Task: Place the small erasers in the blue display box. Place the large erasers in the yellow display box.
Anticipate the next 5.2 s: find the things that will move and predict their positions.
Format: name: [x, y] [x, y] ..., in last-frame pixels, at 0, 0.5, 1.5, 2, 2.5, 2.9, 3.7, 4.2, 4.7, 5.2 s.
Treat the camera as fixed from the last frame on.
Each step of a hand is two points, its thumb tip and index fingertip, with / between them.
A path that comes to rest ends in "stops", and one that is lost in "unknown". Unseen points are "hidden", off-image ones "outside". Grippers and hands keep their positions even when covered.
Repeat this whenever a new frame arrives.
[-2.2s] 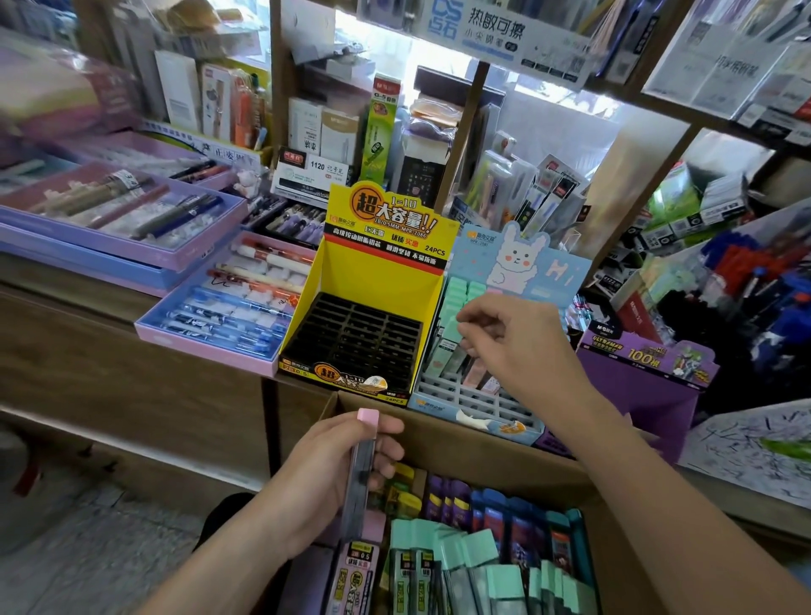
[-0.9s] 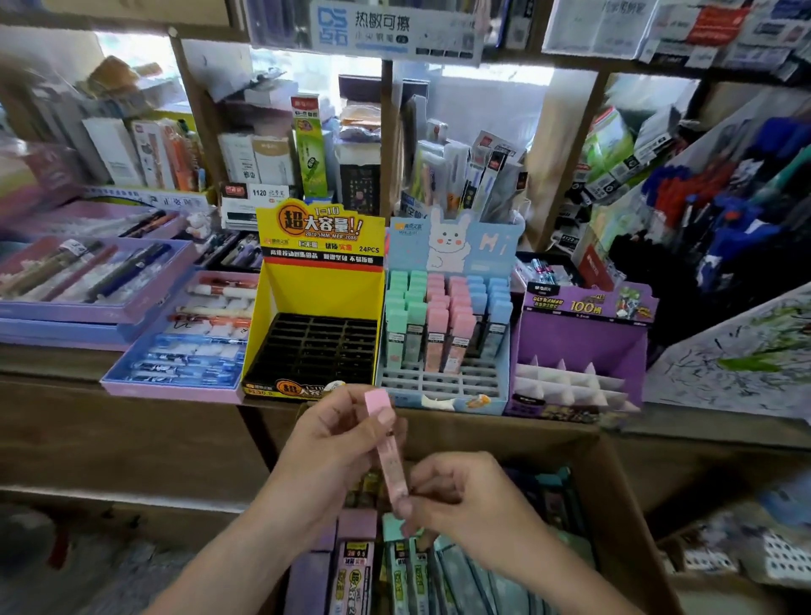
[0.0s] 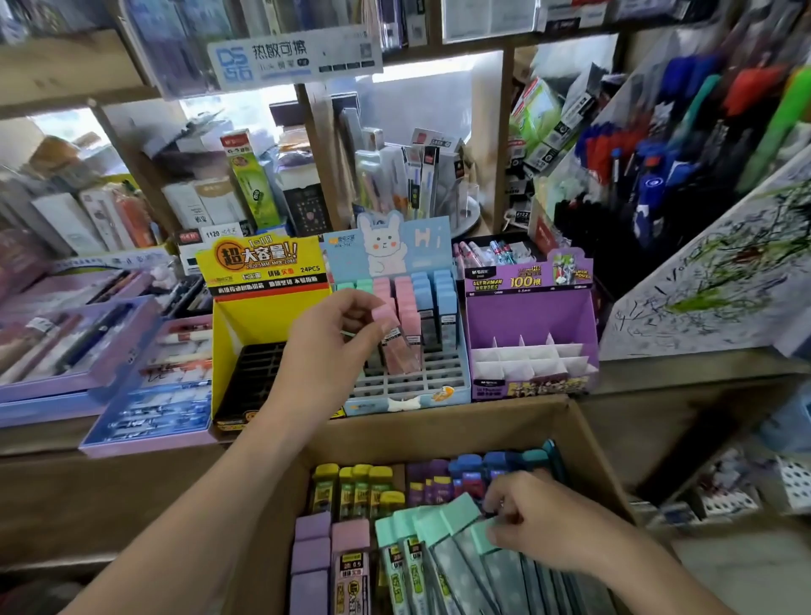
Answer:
large mint green eraser: hidden hidden hidden hidden hidden hidden [572, 581] [570, 599] [548, 583] [543, 579]
large mint green eraser: hidden hidden hidden hidden hidden hidden [527, 578] [527, 578] [525, 572] [518, 561]
large mint green eraser: hidden hidden hidden hidden hidden hidden [517, 574] [517, 574] [516, 564] [511, 554]
left hand: [388, 318]/[385, 311] [397, 329]/[398, 323] [403, 333]/[400, 334] [371, 401]/[373, 395] [363, 575]/[360, 513] [351, 601]/[350, 523] outside/[358, 558] outside/[479, 558] outside/[524, 539] outside/[533, 566]
right hand: [481, 527]/[483, 515] [482, 530]/[477, 510] [475, 530]/[472, 508] [478, 500]/[466, 482] [449, 557]/[450, 514] [464, 578]/[459, 494] [570, 564]/[538, 506] [559, 578]/[539, 530] [554, 586]/[538, 508] [541, 566]/[525, 532]

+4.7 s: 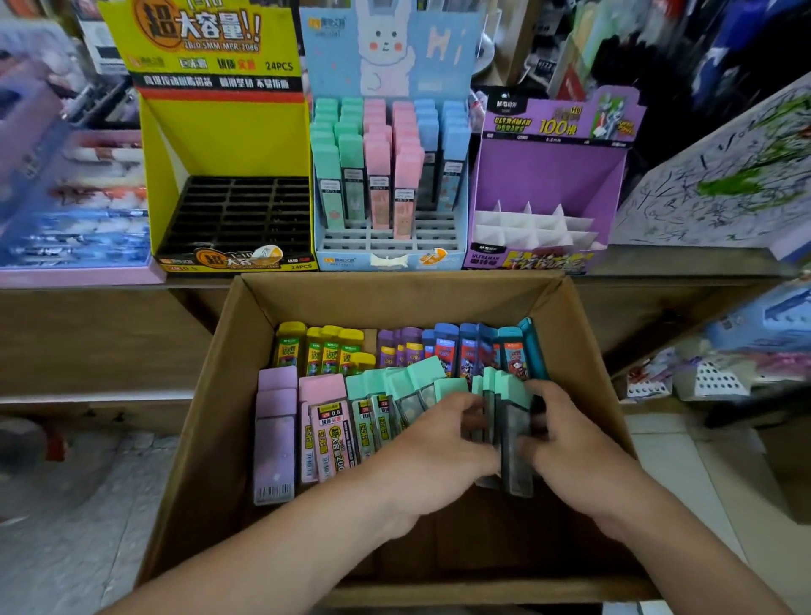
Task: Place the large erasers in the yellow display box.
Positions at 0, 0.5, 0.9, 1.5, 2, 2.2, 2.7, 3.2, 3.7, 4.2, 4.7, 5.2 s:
large mint green eraser: [514, 435] [512, 431] [518, 450] [502, 447] [452, 412] [397, 382] [282, 301] [191, 208] [81, 86] [69, 95] [51, 100] [49, 89]
large mint green eraser: [499, 425] [496, 416] [498, 430] [486, 429] [434, 404] [368, 375] [250, 300] [165, 272] [155, 287] [157, 288] [160, 289] [154, 281]
large mint green eraser: [489, 418] [488, 410] [484, 422] [472, 420] [419, 400] [353, 372] [224, 300] [121, 283] [114, 302] [119, 300] [119, 301] [110, 292]
left hand: [497, 460]/[498, 398] [492, 460]/[508, 420] [496, 456]/[498, 424] [488, 458]/[501, 416] [444, 421]/[426, 384] [394, 384]/[399, 354] [277, 311]/[297, 280] [185, 280]/[199, 256] [170, 288]/[182, 273] [173, 285]/[186, 272] stops
right hand: [516, 438]/[512, 375] [506, 422]/[497, 393] [492, 440]/[483, 416] [461, 436]/[476, 421] [431, 398]/[439, 368] [387, 365]/[392, 333] [314, 257]/[307, 277] [296, 194]/[294, 178] [214, 88]/[196, 73] [179, 89]/[173, 80] [182, 98]/[166, 96] [200, 104]/[174, 78]

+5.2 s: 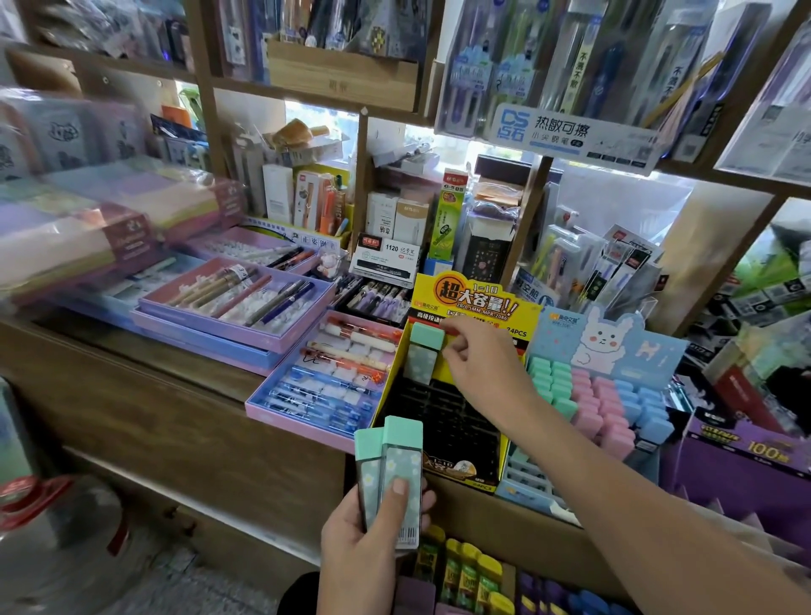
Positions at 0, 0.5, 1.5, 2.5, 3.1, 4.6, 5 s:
large mint green eraser: [400, 482] [409, 480] [427, 352] [419, 357] [421, 359] hidden hidden
large mint green eraser: [369, 482] [370, 483] [379, 493] [379, 493] [387, 495] [417, 363] [416, 366]
left hand: [406, 484]/[415, 473] [408, 484]/[407, 461] [381, 475]/[405, 471] [382, 478]/[406, 474] [390, 475]/[403, 470] [408, 509]/[410, 496] [410, 511]/[414, 499]
right hand: [454, 343]/[440, 321] [409, 438]/[410, 423] [448, 335]/[444, 329] [440, 341]/[432, 330] [425, 394]/[418, 402] [428, 348]/[428, 341] [427, 349]/[425, 343]

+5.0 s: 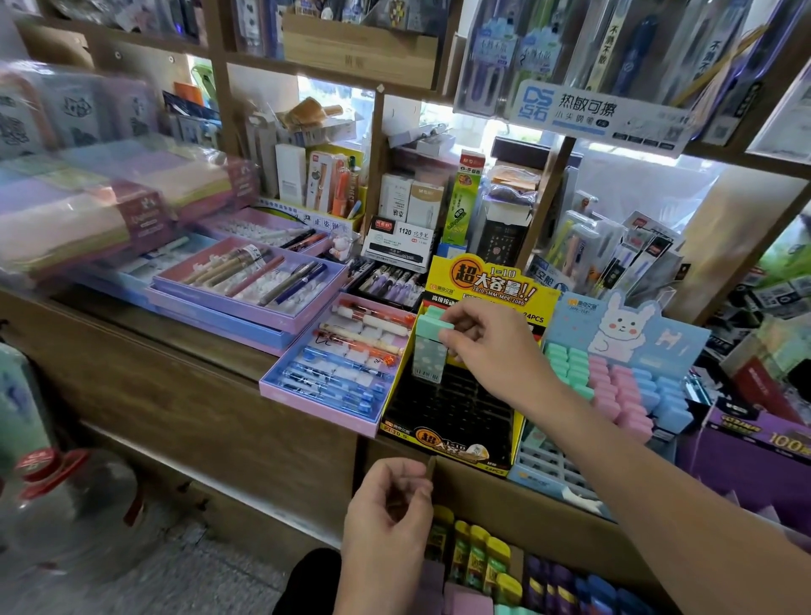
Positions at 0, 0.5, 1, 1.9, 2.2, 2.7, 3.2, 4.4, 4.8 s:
left hand: [423, 492]/[427, 480] [451, 514]/[468, 509] [477, 529]/[492, 517] [475, 525]/[491, 525] [474, 527]/[489, 523] [476, 530]/[493, 529] [472, 534]/[490, 529] outside outside
right hand: [442, 332]/[440, 326] [445, 328]/[442, 322] [448, 322]/[444, 318] [451, 323]/[443, 317] [453, 321]/[447, 312] [454, 328]/[447, 314] [456, 337]/[443, 317] outside outside

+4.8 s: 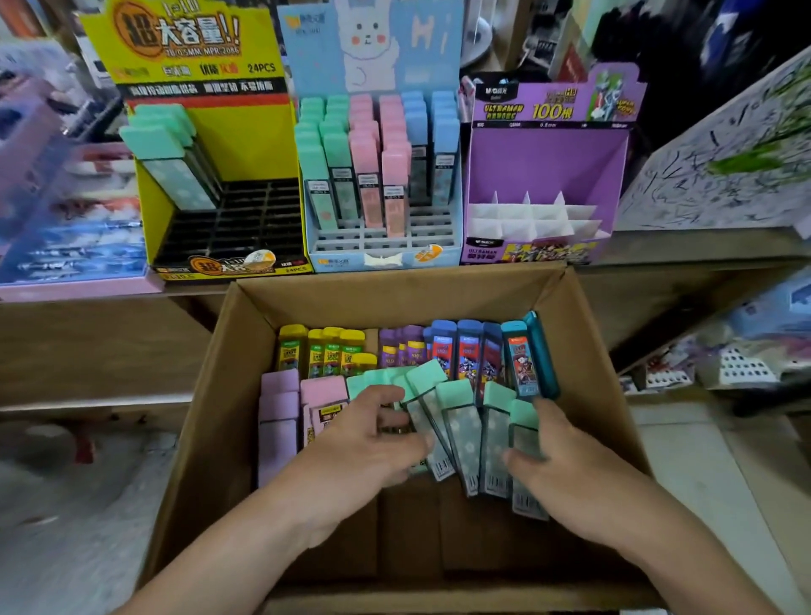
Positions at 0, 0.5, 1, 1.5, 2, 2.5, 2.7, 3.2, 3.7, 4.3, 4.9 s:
large mint green eraser: [497, 440] [491, 435] [479, 434] [461, 432] [449, 442] [410, 423] [389, 408] [260, 323] [120, 174] [100, 150] [84, 159]
large mint green eraser: [527, 460] [509, 429] [480, 478] [460, 482] [448, 493] [393, 457] [375, 442] [260, 367] [147, 338] [163, 345] [164, 345]
large mint green eraser: [463, 436] [463, 436] [451, 436] [433, 440] [418, 452] [366, 427] [341, 415] [215, 352] [77, 327] [91, 340] [95, 340]
large mint green eraser: [433, 412] [433, 412] [433, 412] [424, 412] [410, 419] [375, 394] [351, 381] [220, 319] [64, 311] [81, 322] [82, 322]
left hand: [436, 436]/[412, 389] [434, 452]/[420, 402] [442, 459]/[420, 412] [434, 465]/[427, 420] [422, 454]/[431, 433] [415, 428]/[410, 390] [399, 423]/[399, 378] [264, 338]/[283, 311] [133, 309]/[160, 298] [149, 314]/[170, 309] [148, 314]/[168, 311]
right hand: [499, 437]/[509, 397] [498, 434]/[488, 406] [465, 447]/[468, 412] [442, 441]/[454, 414] [438, 450]/[441, 426] [404, 432]/[398, 399] [385, 419]/[378, 384] [312, 316]/[312, 322] [208, 192]/[208, 205] [182, 159]/[186, 170] [175, 167]/[171, 167]

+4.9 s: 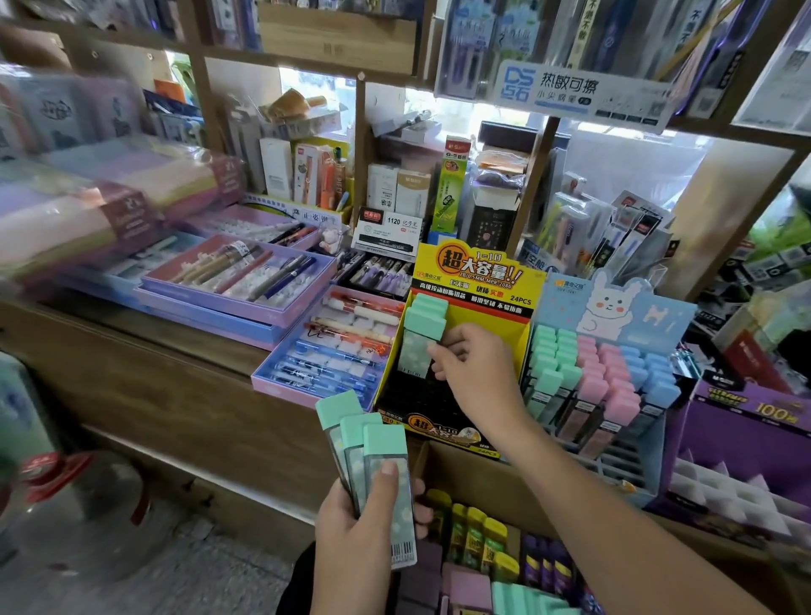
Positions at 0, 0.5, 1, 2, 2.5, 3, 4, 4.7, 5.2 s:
large mint green eraser: [390, 495] [396, 493] [408, 486] [432, 342] [420, 353] [416, 354] [420, 342] stops
large mint green eraser: [360, 476] [361, 474] [369, 474] [381, 482] [381, 483] [382, 482] [421, 436] [422, 360] [411, 363]
large mint green eraser: [342, 449] [343, 451] [346, 450] [348, 452] [348, 452] [349, 451] [361, 455] stops
left hand: [391, 462]/[399, 462] [391, 466]/[401, 463] [396, 468]/[394, 446] [375, 458]/[395, 457] [376, 457]/[395, 457] [378, 459]/[394, 460] [366, 455]/[395, 463] [369, 459]/[398, 462] [372, 461]/[385, 458]
right hand: [432, 344]/[436, 347] [431, 350]/[438, 354] [410, 469]/[413, 477] [445, 353]/[450, 360] [434, 357]/[433, 366] [426, 359]/[429, 371] [433, 397]/[437, 391] [441, 345]/[438, 331] [426, 350]/[426, 339]

